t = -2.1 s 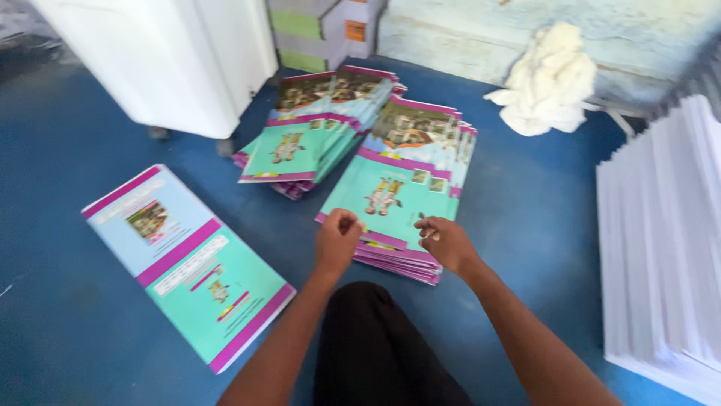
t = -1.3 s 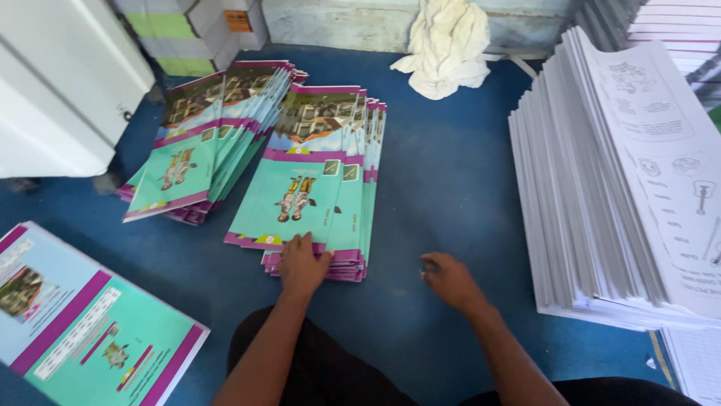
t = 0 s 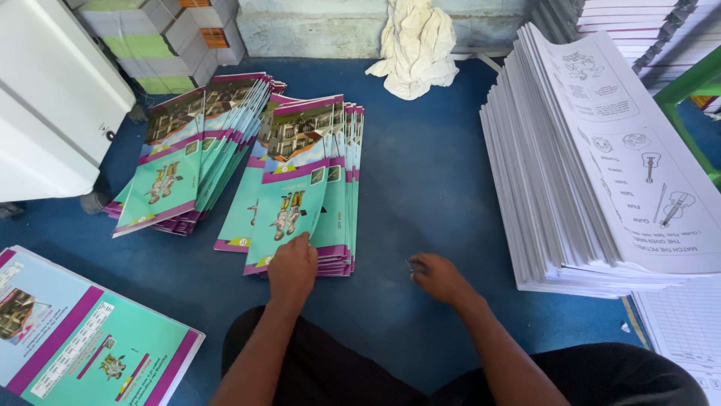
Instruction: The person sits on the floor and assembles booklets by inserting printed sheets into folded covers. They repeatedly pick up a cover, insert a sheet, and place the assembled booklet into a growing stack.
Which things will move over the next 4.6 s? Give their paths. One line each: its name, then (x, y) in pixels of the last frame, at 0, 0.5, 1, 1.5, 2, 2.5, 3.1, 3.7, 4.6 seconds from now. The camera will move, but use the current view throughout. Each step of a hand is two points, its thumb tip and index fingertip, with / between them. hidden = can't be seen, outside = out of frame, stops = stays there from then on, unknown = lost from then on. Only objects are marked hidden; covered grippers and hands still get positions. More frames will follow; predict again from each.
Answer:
teal and purple folded cover: (295, 183) (344, 158) (398, 179) (413, 195) (420, 193) (416, 187) (403, 193) (384, 203) (374, 202)
left hand: (311, 246)/(306, 236) (336, 215)/(333, 198) (352, 226)/(361, 217) (381, 277)/(371, 261) (387, 275)/(376, 260) (392, 272)/(381, 267) (392, 237)/(383, 240) (331, 240)/(338, 236) (305, 252)/(297, 243)
right hand: (414, 275)/(412, 259) (407, 265)/(409, 256) (433, 232)/(423, 238) (449, 252)/(464, 238) (456, 252)/(467, 239) (443, 223)/(431, 222) (394, 260)/(401, 232) (400, 283)/(405, 257) (422, 261)/(430, 238)

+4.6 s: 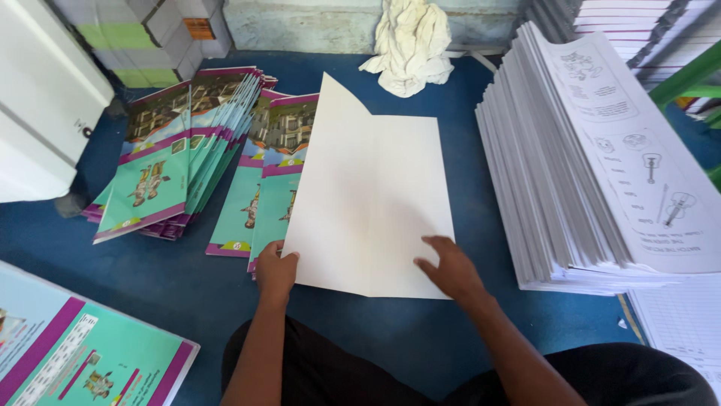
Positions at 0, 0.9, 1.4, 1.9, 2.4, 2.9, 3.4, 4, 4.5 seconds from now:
teal and purple folded cover: (367, 201) (378, 195) (381, 195) stops
folded bundle of printed sheets: (631, 147) (626, 141) (619, 143) (618, 151) (605, 156) (605, 157) (605, 158) (609, 152) (600, 132)
left hand: (296, 253)/(287, 244) (306, 252)/(298, 240) (307, 253)/(301, 241) (308, 253)/(303, 241) (308, 255)/(303, 242) (308, 255)/(305, 243) (310, 254)/(305, 242) (309, 254)/(306, 241) (322, 244)/(321, 225)
right hand: (416, 260)/(424, 237) (608, 177)/(618, 168) (596, 165)/(605, 164) (610, 177)/(666, 193) (600, 175)/(643, 197) (597, 175)/(635, 195) (595, 177)/(637, 194) (627, 171)/(637, 180) (630, 142)/(633, 130)

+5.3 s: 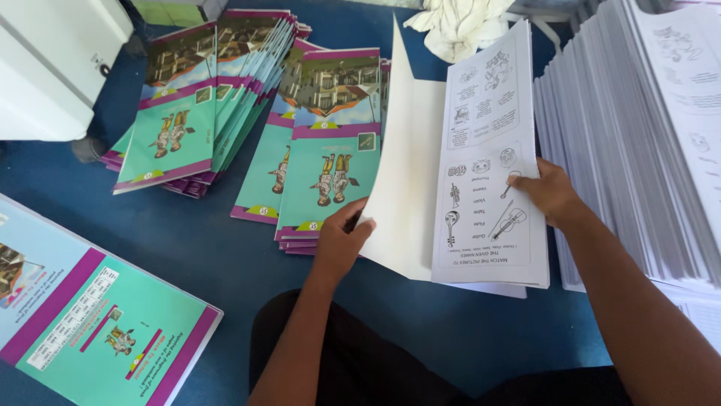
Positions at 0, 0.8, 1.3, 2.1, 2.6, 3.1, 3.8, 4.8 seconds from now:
teal and purple folded cover: (415, 175) (418, 174) (456, 164) (455, 162) (453, 179) (452, 192) (456, 197) (498, 128)
folded bundle of printed sheets: (490, 164) (466, 175) (522, 269) (488, 296) (472, 311) (493, 318) (466, 330) hidden
left hand: (374, 223)/(373, 201) (412, 252)/(410, 235) (422, 259)/(421, 240) (417, 251)/(409, 235) (416, 244)/(416, 237) (417, 252)/(415, 241) (414, 230)/(416, 225) (444, 153)/(435, 129)
right hand: (511, 179)/(512, 167) (482, 192)/(483, 181) (481, 195)/(479, 177) (483, 190)/(481, 182) (483, 204)/(476, 201) (501, 203)/(493, 207) (476, 218)/(478, 206) (518, 160)/(541, 141)

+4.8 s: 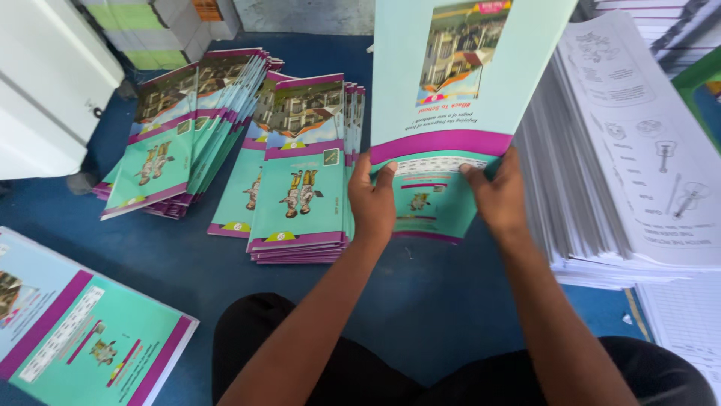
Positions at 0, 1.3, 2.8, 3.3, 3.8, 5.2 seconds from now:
teal and purple folded cover: (442, 138) (439, 140) (20, 152) outside (54, 321) (77, 322)
left hand: (393, 163)/(385, 143) (398, 176)/(383, 156) (7, 209)/outside outside (47, 344)/(40, 341) (66, 358)/(17, 359)
right hand: (466, 165)/(485, 146) (457, 181)/(475, 156) (205, 208)/(189, 183) (160, 288)/(146, 274) (181, 315)/(175, 303) (186, 320)/(181, 292)

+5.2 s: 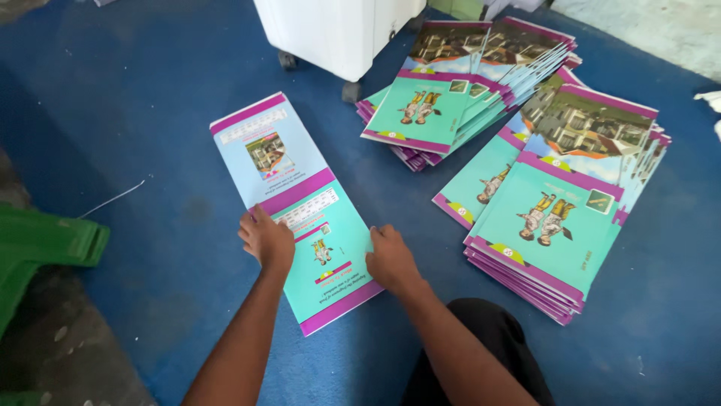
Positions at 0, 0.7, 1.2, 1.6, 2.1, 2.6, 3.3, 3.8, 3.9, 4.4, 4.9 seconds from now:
teal and purple folded cover: (300, 200) (339, 211) stops
teal and purple folded cover: (567, 180) (567, 180) (567, 180) (567, 180) (573, 192) (595, 205) outside (679, 279) (680, 280) (683, 284) outside
left hand: (280, 221)/(255, 201) (403, 179)/(407, 166) (550, 241)/(548, 222) (575, 292)/(559, 247) (561, 309)/(556, 262) (587, 289)/(584, 273) outside (588, 334)/(577, 300) (586, 340)/(576, 300) (567, 347)/(569, 309) (585, 351)/(578, 317)
right hand: (368, 252)/(373, 226) (495, 230)/(493, 207) (589, 304)/(600, 279) (636, 359)/(652, 332) (627, 352)/(644, 326) (623, 343)/(640, 320) (708, 338)/(648, 317) (685, 356)/(703, 354) (684, 358)/(706, 358) (686, 370)/(714, 366) outside

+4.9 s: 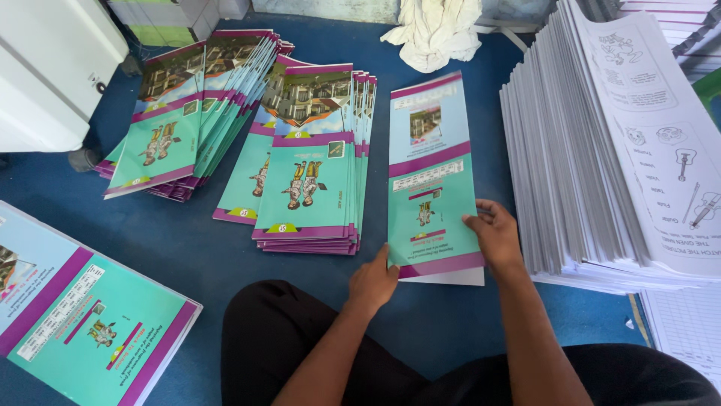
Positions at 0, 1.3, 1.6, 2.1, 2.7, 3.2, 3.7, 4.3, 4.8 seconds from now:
teal and purple folded cover: (431, 171) (410, 183) (412, 181) (419, 181) stops
folded bundle of printed sheets: (657, 138) (657, 138) (657, 138) (667, 132) (650, 140) (655, 148) (639, 150) (619, 152) (612, 155)
left hand: (394, 267)/(383, 244) (355, 210)/(367, 210) (350, 207)/(356, 204) (359, 207)/(366, 209) (364, 209)/(370, 212) stops
right hand: (465, 217)/(470, 204) (403, 228)/(413, 210) (459, 196)/(474, 176) (618, 163)/(639, 146) (633, 168)/(646, 163) (650, 170)/(707, 192) (634, 171)/(678, 197) (628, 168)/(666, 199) (624, 168)/(666, 193)

